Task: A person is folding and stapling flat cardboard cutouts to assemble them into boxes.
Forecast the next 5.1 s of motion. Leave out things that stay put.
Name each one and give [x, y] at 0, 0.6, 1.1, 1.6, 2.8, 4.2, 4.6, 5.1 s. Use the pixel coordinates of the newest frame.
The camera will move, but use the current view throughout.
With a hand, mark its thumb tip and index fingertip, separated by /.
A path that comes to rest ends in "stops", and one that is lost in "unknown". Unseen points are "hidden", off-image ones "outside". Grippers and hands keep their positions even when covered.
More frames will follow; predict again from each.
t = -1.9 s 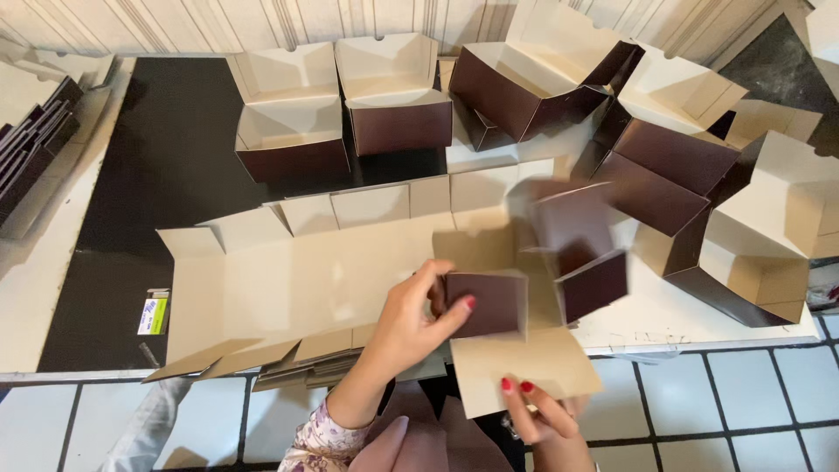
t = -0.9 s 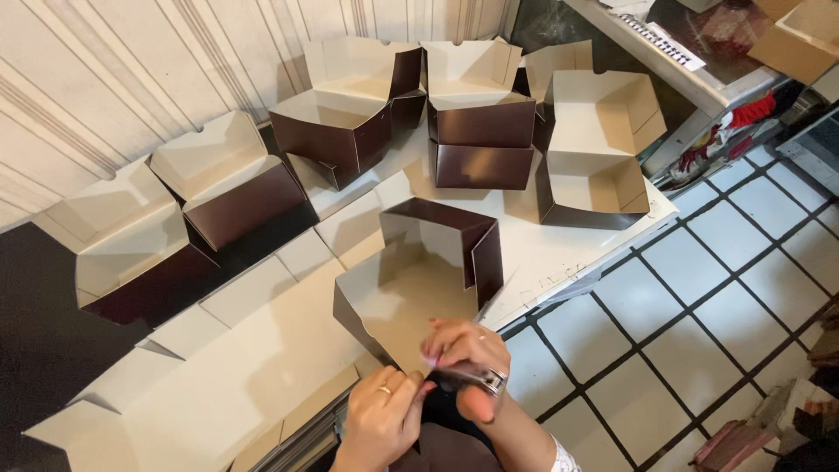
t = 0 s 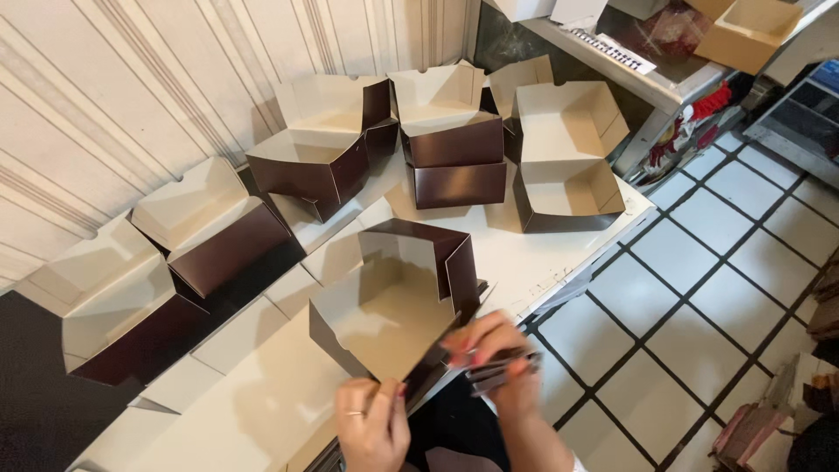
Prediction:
brown cardboard box: [393, 304] [397, 310] [393, 314] [407, 311] [377, 286] [345, 294] [334, 312] [204, 360]
cream and purple stapler: [502, 371] [478, 338] [501, 348] [514, 383] [499, 321] [424, 289] [485, 256] [369, 398]
left hand: [399, 391]/[396, 389] [370, 382]/[364, 385] [304, 361]/[309, 356] [425, 339]/[401, 310] [427, 325]/[433, 314] [422, 329]/[423, 324] [411, 333]/[400, 329] [369, 398]/[371, 403]
right hand: [522, 369]/[477, 368] [488, 333]/[437, 313] [521, 331]/[481, 340] [505, 357]/[495, 369] [505, 323]/[475, 303] [411, 293]/[439, 313] [471, 247]/[457, 246] [359, 400]/[357, 336]

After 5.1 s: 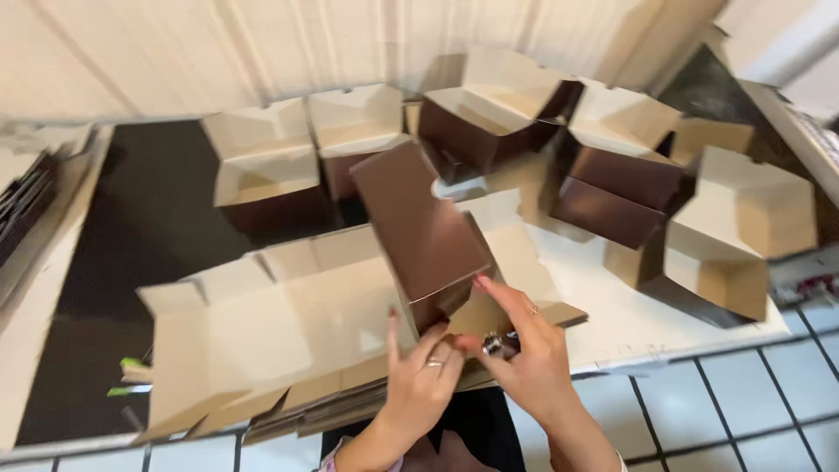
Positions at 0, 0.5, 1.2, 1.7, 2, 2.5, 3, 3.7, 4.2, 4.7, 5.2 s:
brown cardboard box: [430, 243] [396, 365] [490, 65] [485, 66] [491, 98] stops
cream and purple stapler: [497, 345] [470, 366] [547, 63] [520, 156] [575, 267] [562, 287] stops
white and green stapler: [134, 376] [134, 376] [134, 376] [104, 395] outside [393, 343] [405, 344] [429, 389] [432, 396] [462, 401] [488, 339]
left hand: [461, 349]/[459, 354] outside/[400, 347] [107, 418]/[138, 346] [136, 421]/[130, 394] outside [403, 362]/[414, 344] [410, 359]/[420, 335] [421, 407]/[443, 368] [425, 415]/[440, 381] [462, 409]/[469, 413] [455, 395]/[433, 347]
right hand: [458, 345]/[481, 289] [460, 387]/[455, 343] [565, 84]/[575, 78] [505, 171]/[522, 159] [571, 273]/[584, 279] [574, 298]/[574, 276] [459, 373]/[426, 337] [494, 384]/[469, 388] [496, 379]/[469, 383] [502, 406]/[493, 325] [509, 324]/[487, 315]

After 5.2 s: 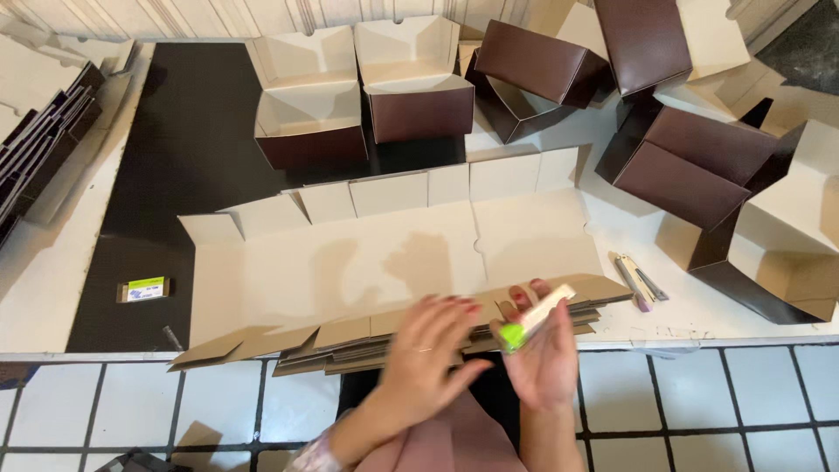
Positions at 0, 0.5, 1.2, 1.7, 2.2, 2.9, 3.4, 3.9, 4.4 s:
brown cardboard box cutout: [334, 265] [331, 264] [287, 281] [418, 212] [508, 287] [512, 270] [563, 250] [519, 240] [513, 236]
white and green stapler: [536, 319] [559, 324] [457, 344] [537, 339] [606, 335] [624, 308] [591, 352] [552, 359] [536, 348]
left hand: [493, 369]/[479, 317] [345, 343]/[351, 332] [429, 356]/[437, 343] [278, 423]/[188, 333] [376, 373]/[402, 355] [425, 366]/[418, 367] [417, 365]/[426, 366] [482, 332]/[478, 324] [491, 356]/[502, 348]
right hand: [559, 306]/[537, 292] [561, 313]/[545, 311] [445, 323]/[425, 315] [588, 373]/[593, 364] [593, 306]/[605, 290] [589, 283]/[605, 273] [569, 348]/[564, 330] [525, 330]/[522, 328] [510, 358]/[522, 349]

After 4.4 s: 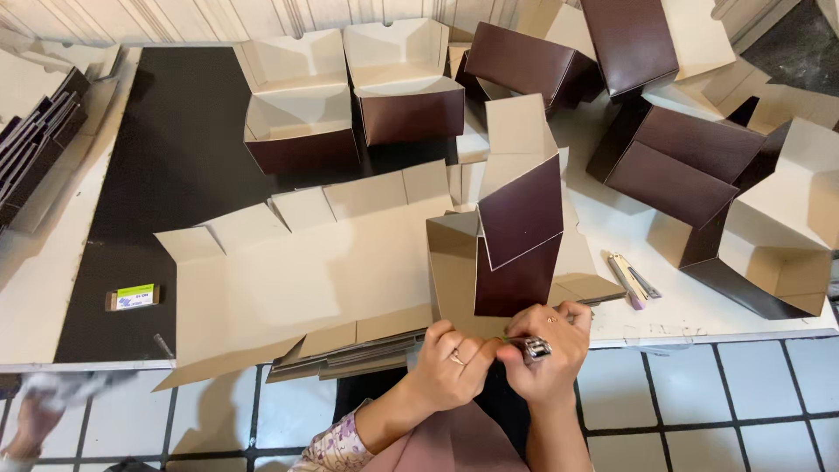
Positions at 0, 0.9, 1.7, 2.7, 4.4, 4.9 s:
brown cardboard box cutout: [505, 236] [482, 248] [506, 249] [443, 260] [494, 275] [495, 273]
white and green stapler: [530, 347] [530, 343] [596, 277] [567, 339] [510, 415] [552, 369]
left hand: [486, 357]/[497, 349] [484, 354]/[480, 352] [460, 332]/[472, 341] [500, 311]/[498, 318] [432, 326]/[409, 271] [470, 361]/[460, 363]
right hand: [504, 358]/[516, 349] [501, 329]/[506, 352] [562, 276]/[588, 229] [551, 330]/[540, 314] [509, 378]/[503, 380] [542, 392]/[518, 331]

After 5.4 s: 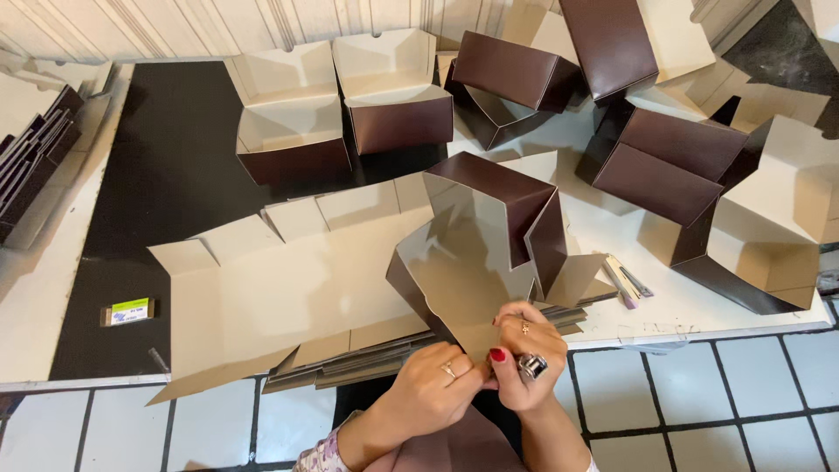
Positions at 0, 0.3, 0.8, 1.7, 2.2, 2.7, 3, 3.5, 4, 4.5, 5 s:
brown cardboard box cutout: [478, 256] [460, 269] [427, 269] [428, 257] stops
white and green stapler: [530, 367] [576, 328] [542, 352] [524, 292] [523, 294] [525, 296] [575, 306] [547, 295] [500, 233] [492, 229] [490, 229]
left hand: [491, 378]/[479, 382] [420, 332]/[421, 321] [313, 256]/[317, 247] [459, 301]/[458, 272] [450, 298]/[460, 282] [451, 297]/[458, 282] stops
right hand: [501, 352]/[504, 372] [566, 311]/[525, 297] [526, 336]/[515, 347] [494, 298]/[514, 253] [494, 297]/[513, 255] [495, 296]/[512, 254] [527, 280]/[551, 249] [533, 284]/[519, 280] [470, 243]/[506, 266] [462, 239]/[505, 270] [462, 236]/[503, 272]

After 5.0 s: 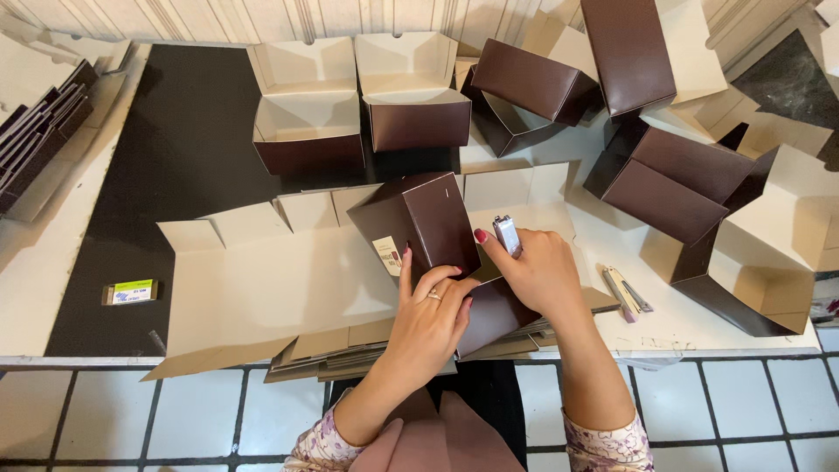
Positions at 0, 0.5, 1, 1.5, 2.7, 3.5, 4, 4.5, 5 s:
brown cardboard box cutout: [440, 260] [441, 260] [440, 259] [438, 261] [428, 250] [420, 246] [424, 255] [474, 302] [450, 275]
white and green stapler: [506, 236] [505, 236] [505, 235] [501, 242] [485, 243] [462, 250] [519, 228] hidden hidden
left hand: [469, 304]/[477, 289] [468, 304]/[477, 289] [467, 304]/[476, 289] [465, 306]/[473, 291] [460, 304]/[460, 284] [460, 308]/[458, 295] [446, 301]/[451, 283] [373, 418]/[400, 310] [435, 321]/[392, 262]
right hand: [478, 241]/[515, 280] [480, 240]/[518, 279] [479, 240]/[517, 277] [482, 246]/[513, 280] [465, 240]/[468, 272] [442, 254]/[475, 289] [491, 222]/[477, 243] [478, 290]/[463, 271] [432, 306]/[431, 296]

